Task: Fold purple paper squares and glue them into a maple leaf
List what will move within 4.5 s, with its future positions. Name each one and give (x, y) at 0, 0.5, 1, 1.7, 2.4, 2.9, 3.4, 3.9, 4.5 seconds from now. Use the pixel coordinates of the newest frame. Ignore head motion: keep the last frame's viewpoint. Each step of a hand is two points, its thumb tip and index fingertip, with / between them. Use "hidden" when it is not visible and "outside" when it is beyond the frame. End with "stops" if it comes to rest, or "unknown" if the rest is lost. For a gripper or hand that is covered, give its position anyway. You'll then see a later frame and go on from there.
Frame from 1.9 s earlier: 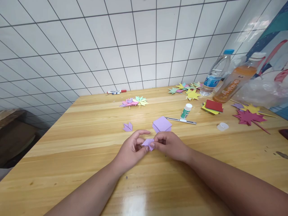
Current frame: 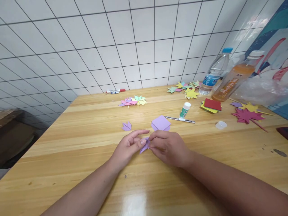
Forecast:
left hand: (147, 140)/(149, 132) (145, 139)/(146, 129) (152, 148)/(147, 128) (149, 146)/(145, 126) (151, 145)/(145, 125) (151, 149)/(148, 128) (151, 152)/(147, 126) (151, 151)/(146, 125) (152, 147)/(143, 122)
right hand: (153, 146)/(151, 150) (153, 146)/(148, 148) (150, 145)/(148, 140) (153, 144)/(156, 146) (150, 144)/(150, 141) (150, 146)/(153, 148) (149, 146)/(150, 148) (148, 147)/(148, 145) (148, 145)/(147, 143)

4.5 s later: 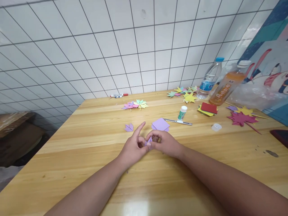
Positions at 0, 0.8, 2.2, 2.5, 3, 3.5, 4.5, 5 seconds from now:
folded purple paper leaf piece: (149, 142) (168, 134) stops
folded purple paper leaf piece: (129, 128) (133, 130) (153, 142) (153, 142) (155, 144) (154, 144) (154, 144) (156, 144)
green and white glue stick: (182, 113) (182, 113) (162, 136) (161, 136) (165, 131) (162, 137) (161, 137) (168, 115)
left hand: (152, 146)/(144, 123) (131, 132)/(134, 130) (155, 163)/(160, 151) (155, 162)/(160, 151) (153, 158)/(160, 151) (154, 162)/(157, 151) (152, 160)/(157, 151) (153, 162)/(157, 150)
right hand: (148, 144)/(148, 142) (191, 109)/(195, 102) (156, 138)/(160, 140) (155, 137)/(158, 139) (158, 130)/(159, 131) (156, 138)/(158, 140) (155, 138)/(157, 139) (171, 119)/(175, 112)

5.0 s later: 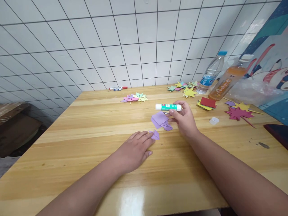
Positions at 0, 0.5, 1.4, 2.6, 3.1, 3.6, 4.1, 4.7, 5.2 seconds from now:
folded purple paper leaf piece: (167, 127) (167, 127) (167, 129) (158, 133) (157, 132) stops
green and white glue stick: (168, 107) (184, 100) (181, 104) stops
left hand: (151, 152)/(156, 141) (151, 151)/(156, 142) (150, 148)/(155, 141) (150, 147)/(156, 140) (155, 151)/(159, 139) (155, 151)/(161, 141) (157, 154)/(161, 140) (158, 155)/(161, 140) (153, 145)/(157, 139)
right hand: (170, 111)/(174, 105) (180, 105)/(182, 97) (170, 126)/(167, 126) (161, 133)/(160, 133) (162, 132)/(159, 133) (162, 132)/(159, 133) (158, 133)/(161, 134) (155, 131)/(160, 131) (159, 135)/(158, 135)

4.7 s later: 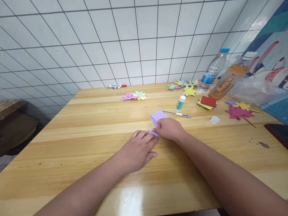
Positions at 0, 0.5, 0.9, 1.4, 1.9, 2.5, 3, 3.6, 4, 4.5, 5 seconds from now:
folded purple paper leaf piece: (154, 132) (155, 133) (151, 127) (147, 131) (148, 132) (147, 127) (125, 119) stops
folded purple paper leaf piece: (151, 133) (153, 135) (146, 129) (144, 131) (146, 135) (144, 130) (123, 121) stops
purple paper square: hidden hidden hidden hidden hidden hidden (157, 118) (144, 121) (147, 124) (147, 126) (148, 128)
left hand: (157, 154)/(161, 139) (152, 144)/(156, 138) (148, 137)/(141, 115) (147, 133)/(144, 132) (146, 131)/(145, 135) (145, 129)/(144, 128) (122, 116)/(117, 109) (141, 114)/(153, 123) (146, 125)/(150, 125) (148, 127)/(152, 127) (148, 128)/(152, 129)
right hand: (154, 130)/(159, 131) (159, 134)/(157, 134) (159, 129)/(156, 129) (151, 137)/(148, 126) (150, 135)/(151, 136) (150, 132)/(150, 128) (163, 125)/(160, 121) (153, 125)/(149, 124) (150, 128)/(150, 128) (150, 125)/(150, 128) (150, 125)/(150, 127)

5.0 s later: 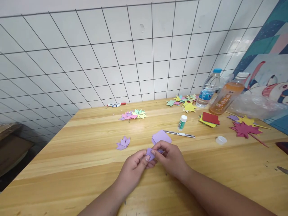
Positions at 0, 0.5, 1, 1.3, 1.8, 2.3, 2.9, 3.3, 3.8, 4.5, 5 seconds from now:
left hand: (151, 156)/(156, 155) (152, 158)/(154, 157) (152, 159)/(153, 163) (153, 158)/(154, 164) (152, 158)/(153, 167) (152, 158)/(153, 167) (151, 156)/(150, 166) (147, 155)/(146, 165) (147, 155)/(145, 166) (150, 158)/(151, 162) (150, 157)/(149, 166)
right hand: (153, 152)/(153, 154) (153, 152)/(151, 148) (153, 152)/(153, 154) (153, 152)/(153, 154) (152, 153)/(153, 155) (153, 152)/(153, 155) (150, 158)/(150, 145) (149, 155)/(151, 155) (151, 155)/(153, 156) (150, 156)/(151, 158) (154, 150)/(156, 154)

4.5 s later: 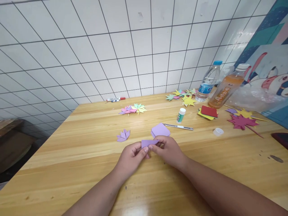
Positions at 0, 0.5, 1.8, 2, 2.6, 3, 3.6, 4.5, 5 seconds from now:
purple paper square: (149, 143) (151, 140) (148, 140) (145, 136) (148, 140) (153, 141) (149, 139) (147, 136) (150, 139)
left hand: (149, 148)/(150, 153) (149, 148)/(148, 156) (147, 146)/(147, 144) (143, 143)/(143, 140) (146, 145)/(144, 143) (149, 149)/(150, 144) (150, 149)/(151, 153) stops
right hand: (149, 146)/(150, 149) (153, 141)/(155, 145) (154, 143)/(156, 124) (154, 147)/(150, 130) (151, 148)/(148, 146) (152, 142)/(153, 144) (151, 142)/(153, 145) (149, 148)/(156, 125) (148, 146)/(149, 146)

